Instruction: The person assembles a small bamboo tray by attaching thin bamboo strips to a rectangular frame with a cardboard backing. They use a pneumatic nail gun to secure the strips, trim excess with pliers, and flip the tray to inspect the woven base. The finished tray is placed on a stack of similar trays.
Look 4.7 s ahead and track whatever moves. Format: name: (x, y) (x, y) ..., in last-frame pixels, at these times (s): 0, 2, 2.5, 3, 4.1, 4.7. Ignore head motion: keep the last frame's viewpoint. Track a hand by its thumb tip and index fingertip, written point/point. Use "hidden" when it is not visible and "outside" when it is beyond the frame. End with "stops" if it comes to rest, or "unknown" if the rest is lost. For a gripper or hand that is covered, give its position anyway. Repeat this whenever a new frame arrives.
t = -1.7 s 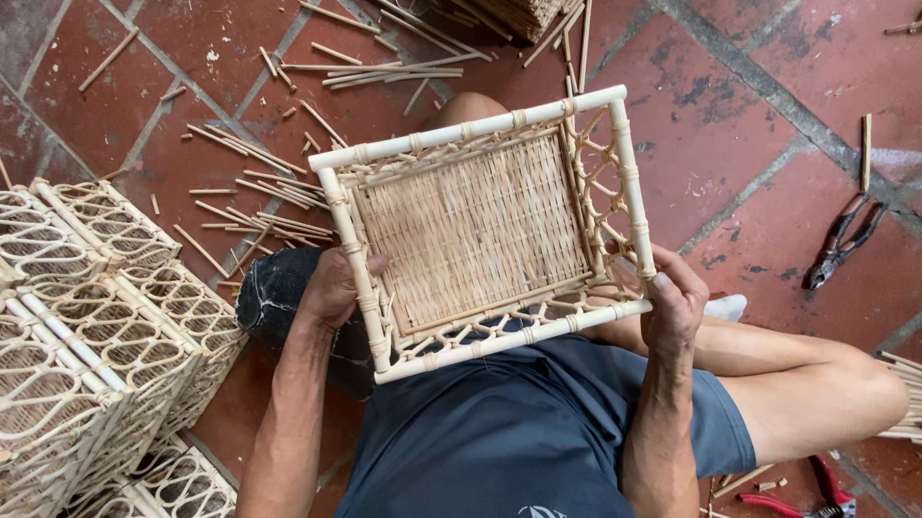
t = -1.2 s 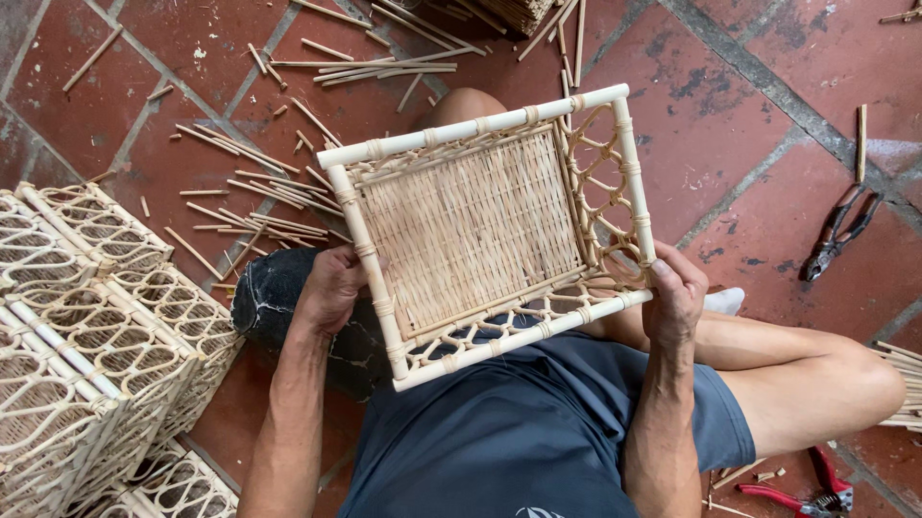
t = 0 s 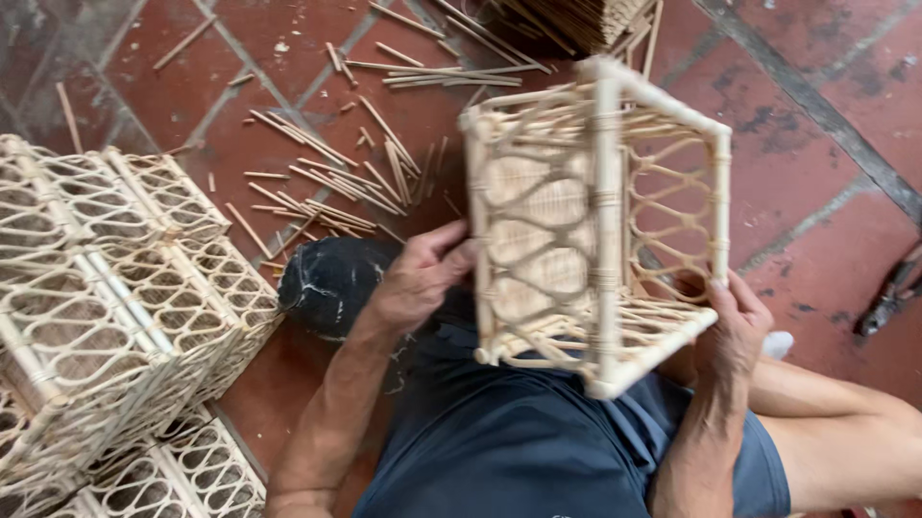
rattan tray with woven base: (591, 230) outside outside (4, 248) hidden hidden
rectangular rattan tray frame: hidden hidden hidden outside outside (822, 218)
left hand: (475, 245)/(500, 229) outside outside unknown

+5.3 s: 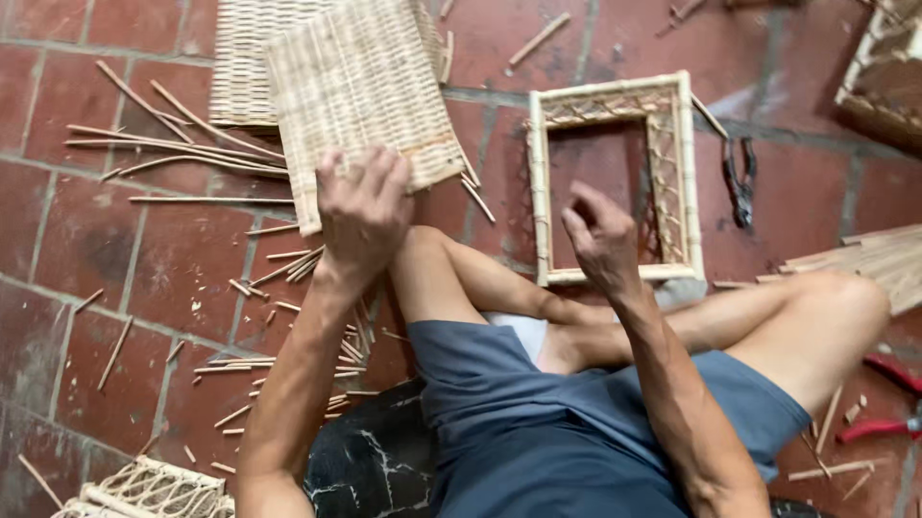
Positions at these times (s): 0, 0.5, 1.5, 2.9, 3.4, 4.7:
rectangular rattan tray frame: (615, 180) (615, 180) (617, 178) (599, 190) stops
woven panel with cardboard backing: (363, 108) (662, 136) (618, 176) (600, 187) stops
black-handled pliers: (739, 181) (739, 181) (739, 181) (739, 181) (739, 181) (685, 68)
right hand: (564, 209)/(572, 183) (717, 174)/(742, 148) (675, 198)/(680, 169) (660, 220)/(660, 209) (657, 221)/(658, 213) (665, 67)/(669, 63)

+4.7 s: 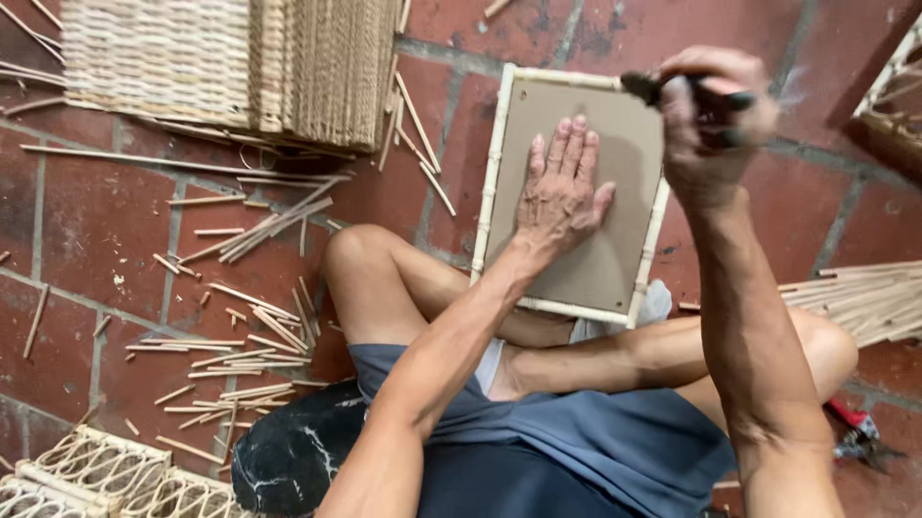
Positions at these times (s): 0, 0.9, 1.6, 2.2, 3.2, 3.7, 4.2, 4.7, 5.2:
black-handled pliers: (689, 101) (541, 59) (597, 43) (694, 108) (735, 373) (687, 379) (675, 349) (551, 367) (703, 248)
left hand: (608, 188)/(588, 131) (602, 193)/(593, 143) (612, 184)/(588, 132) (604, 182)/(591, 135) (624, 199)/(617, 151) (626, 200)/(615, 149) (626, 200)/(628, 158) (625, 201)/(631, 158) (614, 193)/(614, 145)
right hand: (666, 78)/(672, 73) (529, 43)/(528, 58) (591, 47)/(582, 60) (700, 78)/(689, 82) (707, 291)/(710, 281) (653, 345)/(668, 335) (663, 339)/(675, 322) (533, 332)/(535, 316) (688, 235)/(688, 224)

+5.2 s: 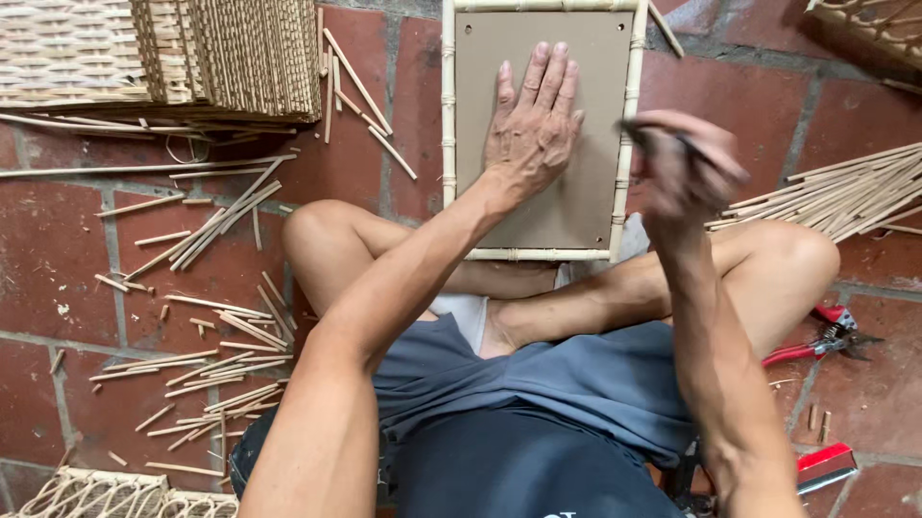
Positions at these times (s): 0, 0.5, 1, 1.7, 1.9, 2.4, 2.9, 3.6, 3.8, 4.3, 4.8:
rectangular rattan tray frame: (542, 129) (539, 129) (531, 131) (527, 146) (531, 141) (542, 145) (544, 130) (538, 138) (538, 140) stops
woven panel with cardboard backing: (542, 129) (539, 129) (531, 131) (527, 146) (531, 141) (542, 145) (544, 130) (538, 141) (538, 143) stops
black-handled pliers: (674, 147) outside outside (729, 103) (729, 103) (729, 103) (729, 103) (729, 103) (729, 103) (729, 103) (718, 113)
thin bamboo strip: hidden hidden hidden hidden hidden hidden outside (545, 11) (547, 12) (541, 20) (543, 29)
left hand: (576, 114)/(568, 61) (575, 112)/(566, 56) (562, 126)/(557, 87) (562, 108)/(557, 89) (576, 69)/(557, 69) (583, 59)/(568, 7) (585, 53)/(573, 9) (585, 66)/(582, 3) (585, 68)/(583, 7) (584, 71)/(577, 7) (584, 76)/(576, 16)
right hand: (657, 138)/(656, 127) outside outside (853, 164)/(863, 161) (787, 279)/(801, 283) (792, 261)/(800, 254) (794, 43)/(800, 29) (626, 9)/(627, 1) (626, 12)/(632, 3) (615, 8)/(614, 5) (698, 78)/(734, 79)

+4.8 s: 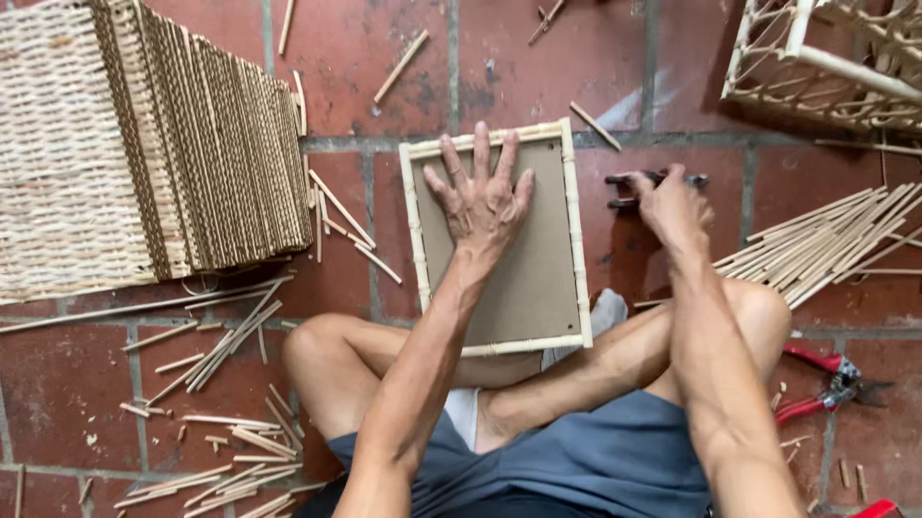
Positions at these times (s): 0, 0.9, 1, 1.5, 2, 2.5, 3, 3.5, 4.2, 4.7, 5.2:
rectangular rattan tray frame: (497, 239) (502, 232) (505, 234) (508, 224) (510, 232) (492, 240) (469, 246) (501, 233) (515, 228) stops
woven panel with cardboard backing: (497, 242) (502, 235) (506, 237) (509, 227) (510, 234) (492, 243) (469, 246) (501, 235) (515, 231) stops
black-handled pliers: (655, 189) (567, 150) (587, 143) (521, 80) (456, 112) (649, 151) (640, 131) stops
thin bamboo strip: (486, 145) (482, 135) (487, 137) (485, 129) (494, 129) (488, 150) (467, 167) (495, 143) (497, 131) stops
black pneumatic nail gun: outside outside outside outside outside outside outside outside (613, 202) (605, 198) (587, 197)
left hand: (528, 176)/(511, 133) (525, 165)/(515, 124) (526, 165)/(515, 123) (522, 155)/(509, 113) (524, 167)/(511, 124) (521, 179)/(511, 137) (491, 189)/(480, 150) (535, 165)/(522, 125) (539, 157)/(524, 117) (535, 161)/(524, 122) (521, 170)/(513, 123)
right hand: (635, 158)/(669, 153) (591, 160)/(589, 118) (586, 162)/(587, 119) (547, 73)/(554, 59) (489, 68)/(481, 63) (655, 201)/(682, 163) outside outside (612, 205)/(609, 173) (607, 203)/(602, 172) (588, 200)/(584, 175)

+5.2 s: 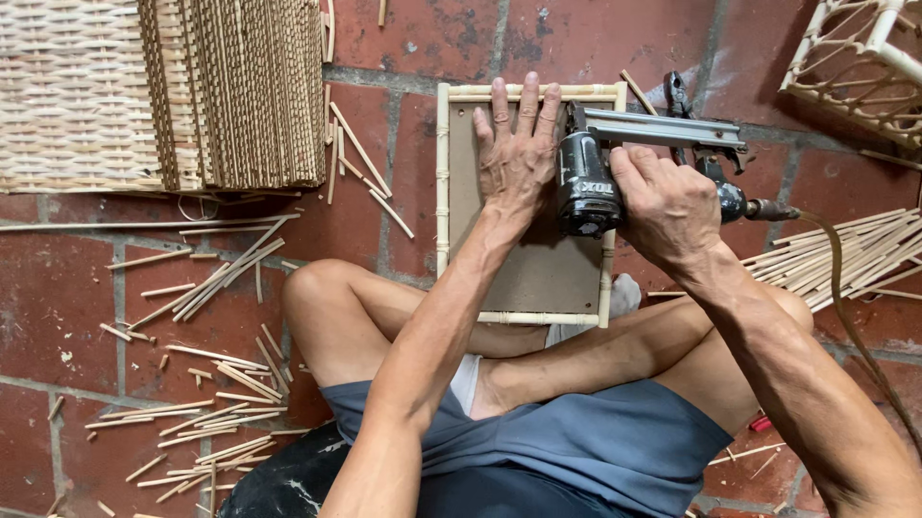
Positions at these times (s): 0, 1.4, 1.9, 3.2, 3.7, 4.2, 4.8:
rectangular rattan tray frame: (529, 204) (543, 194) (546, 189) (541, 187) (516, 179) (524, 101) (511, 189)
woven panel with cardboard backing: (529, 207) (543, 197) (546, 193) (541, 187) (516, 179) (518, 105) (511, 189)
thin bamboo strip: (532, 98) (539, 85) (543, 81) (542, 77) (530, 73) (615, 12) (528, 88)
black pneumatic nail gun: (638, 173) (556, 171) (543, 171) hidden hidden (694, 480) outside
left hand: (549, 140)/(550, 87) (491, 116)/(475, 73) (478, 78)/(476, 76) (478, 101)/(453, 66) (594, 241)/(597, 239) outside (458, 121)/(446, 143)
right hand: (620, 181)/(622, 153) (566, 178)/(553, 150) (559, 176)/(543, 143) unknown

